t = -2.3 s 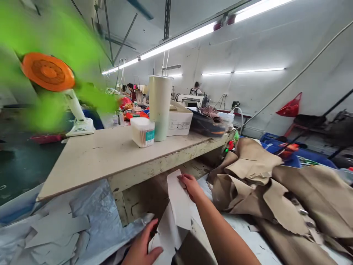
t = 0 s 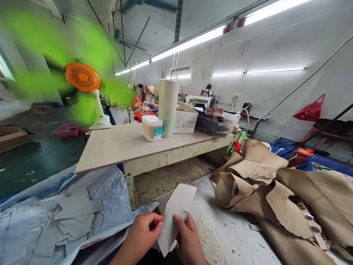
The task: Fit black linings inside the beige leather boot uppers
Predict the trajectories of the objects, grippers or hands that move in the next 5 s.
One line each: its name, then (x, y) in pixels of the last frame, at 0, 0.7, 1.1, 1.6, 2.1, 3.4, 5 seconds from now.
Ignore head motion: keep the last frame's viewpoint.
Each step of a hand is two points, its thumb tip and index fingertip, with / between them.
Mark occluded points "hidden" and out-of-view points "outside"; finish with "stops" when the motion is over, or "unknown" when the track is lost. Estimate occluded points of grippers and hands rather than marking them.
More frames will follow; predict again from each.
pale grey lining piece: (176, 213) (173, 220) (173, 222) (173, 223) (174, 221) (165, 226) (80, 197)
left hand: (163, 222)/(168, 224) (160, 228)/(162, 234) (158, 231)/(161, 237) (157, 233)/(158, 237) (162, 226)/(161, 233) (159, 213)/(161, 224) (64, 196)/(61, 208)
right hand: (176, 214)/(175, 213) (172, 219)/(170, 217) (173, 220)/(172, 217) (171, 221)/(170, 219) (172, 221)/(170, 218) (169, 223)/(165, 219) (170, 264)/(161, 240)

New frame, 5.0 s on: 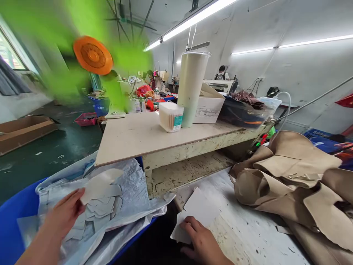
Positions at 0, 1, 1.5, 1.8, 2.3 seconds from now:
pale grey lining piece: (101, 184) (139, 181) stops
white notched lining piece: hidden (186, 221) (176, 196) (175, 211) (188, 221)
grey notched lining piece: hidden (206, 226) (269, 234) (233, 216) (212, 214)
left hand: (87, 182)/(86, 193) (190, 217)/(189, 212) (164, 199)/(162, 193) (159, 201)/(158, 194) (190, 203)/(183, 200)
right hand: (189, 251)/(178, 227) (211, 225)/(208, 228) (305, 218)/(295, 211) (250, 195)/(245, 197) (220, 201)/(215, 192)

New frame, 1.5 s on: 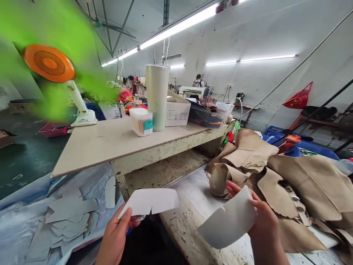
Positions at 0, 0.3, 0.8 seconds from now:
white notched lining piece: (150, 201) (148, 217) (162, 224)
grey notched lining piece: (229, 220) (201, 210) (188, 214)
left hand: (135, 206)/(136, 201) (130, 209)/(132, 203) (163, 205)/(159, 204)
right hand: (251, 200)/(246, 197) (214, 189)/(211, 191) (194, 199)/(191, 192)

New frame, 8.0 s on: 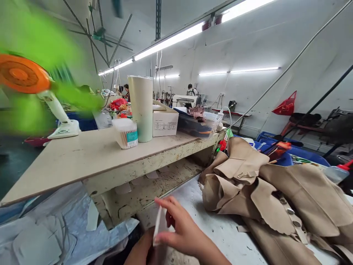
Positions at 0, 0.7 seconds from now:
left hand: (161, 253)/(165, 242) (136, 243)/(136, 226)
right hand: (151, 248)/(152, 211) (193, 234)/(191, 226)

